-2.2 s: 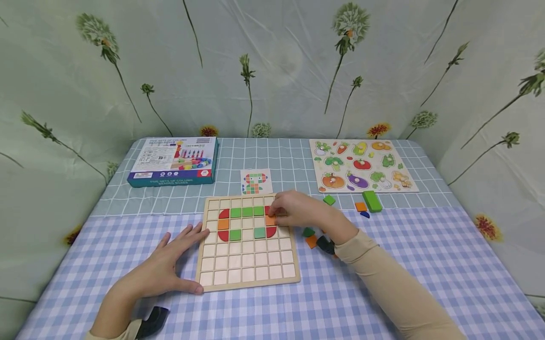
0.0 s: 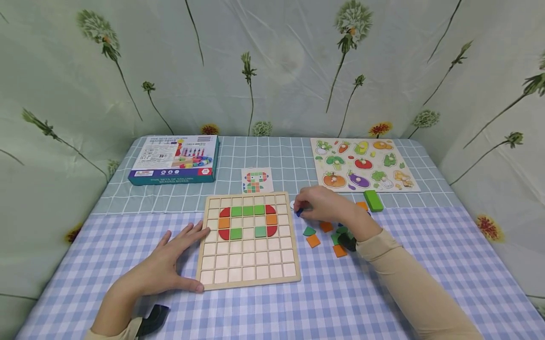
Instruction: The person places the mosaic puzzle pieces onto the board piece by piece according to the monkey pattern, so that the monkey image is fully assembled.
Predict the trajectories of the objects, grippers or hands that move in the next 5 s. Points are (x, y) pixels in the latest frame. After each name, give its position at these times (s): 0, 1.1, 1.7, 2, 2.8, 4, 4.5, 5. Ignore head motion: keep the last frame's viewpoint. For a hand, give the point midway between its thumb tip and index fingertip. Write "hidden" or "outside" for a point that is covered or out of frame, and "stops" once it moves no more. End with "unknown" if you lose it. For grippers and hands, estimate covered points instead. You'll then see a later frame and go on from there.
blue semicircle piece: (299, 212) (301, 216) (298, 213) (291, 214) (281, 218) stops
right hand: (296, 216) (298, 222) (295, 217) (288, 219) (277, 222) (321, 208) (339, 222) (336, 223)

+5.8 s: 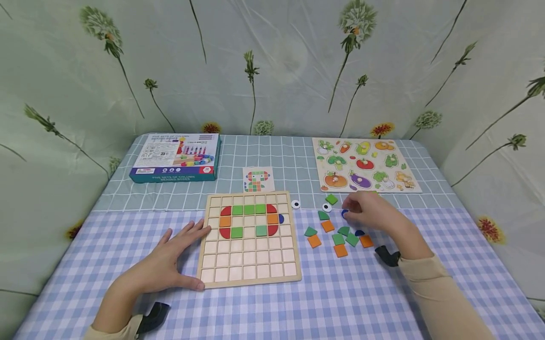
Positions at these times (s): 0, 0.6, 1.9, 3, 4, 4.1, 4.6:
blue semicircle piece: (345, 213) (344, 212) (270, 204) (216, 221) stops
right hand: (342, 215) (342, 217) (267, 208) (213, 226) (216, 223) (221, 220) (275, 201)

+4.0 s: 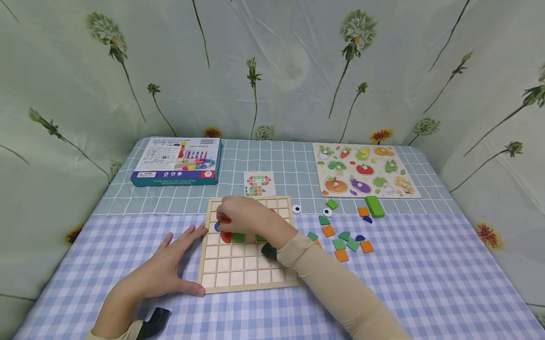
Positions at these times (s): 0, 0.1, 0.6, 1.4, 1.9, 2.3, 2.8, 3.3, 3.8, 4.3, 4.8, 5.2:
round eye piece: (296, 209) (296, 209) (297, 209) (299, 209) (302, 208) (301, 208) (297, 207) (259, 215) (241, 224) stops
right hand: (218, 227) (222, 224) (276, 205) (295, 212) (297, 212) (297, 211) (294, 211) (256, 219) (240, 226) stops

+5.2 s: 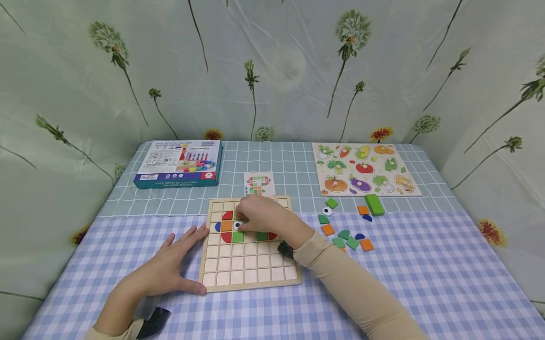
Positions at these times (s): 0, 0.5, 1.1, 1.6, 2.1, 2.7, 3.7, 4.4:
round eye piece: (326, 211) (326, 211) hidden hidden (327, 210) (327, 210) (303, 208) (268, 219)
right hand: (237, 227) (237, 228) (273, 213) (318, 210) (324, 214) (324, 215) (301, 212) (266, 223)

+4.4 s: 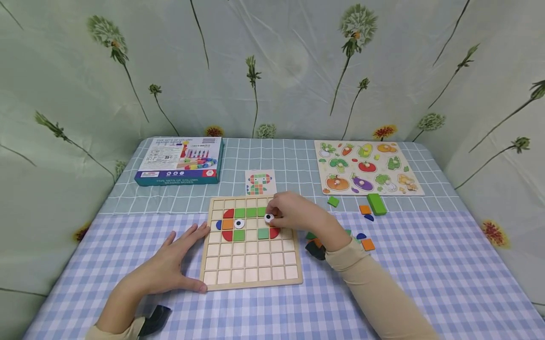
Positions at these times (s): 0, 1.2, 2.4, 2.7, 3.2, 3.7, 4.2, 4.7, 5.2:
orange square piece: (318, 243) (318, 243) (318, 243) (318, 243) (316, 245) (316, 246) (317, 246) (303, 242) (273, 244)
right hand: (267, 222) (260, 226) (301, 222) (316, 242) (317, 249) (316, 250) (316, 250) (300, 248) (269, 248)

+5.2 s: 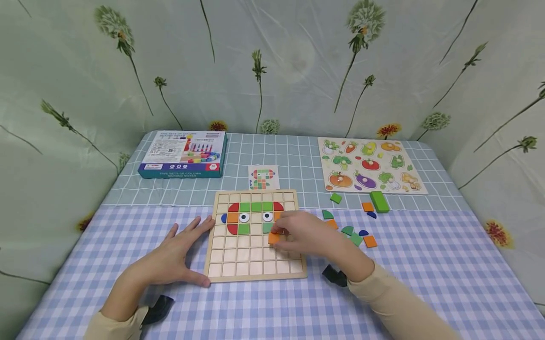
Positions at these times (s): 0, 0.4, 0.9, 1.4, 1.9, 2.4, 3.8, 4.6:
orange square piece: (275, 239) (256, 241) stops
orange square piece: (331, 224) (331, 224) (331, 224) (331, 224) (331, 224) (331, 224) (332, 226) (317, 222)
right hand: (272, 243) (254, 245) (253, 245) (252, 244) (273, 235) (316, 229) (329, 230) (316, 226)

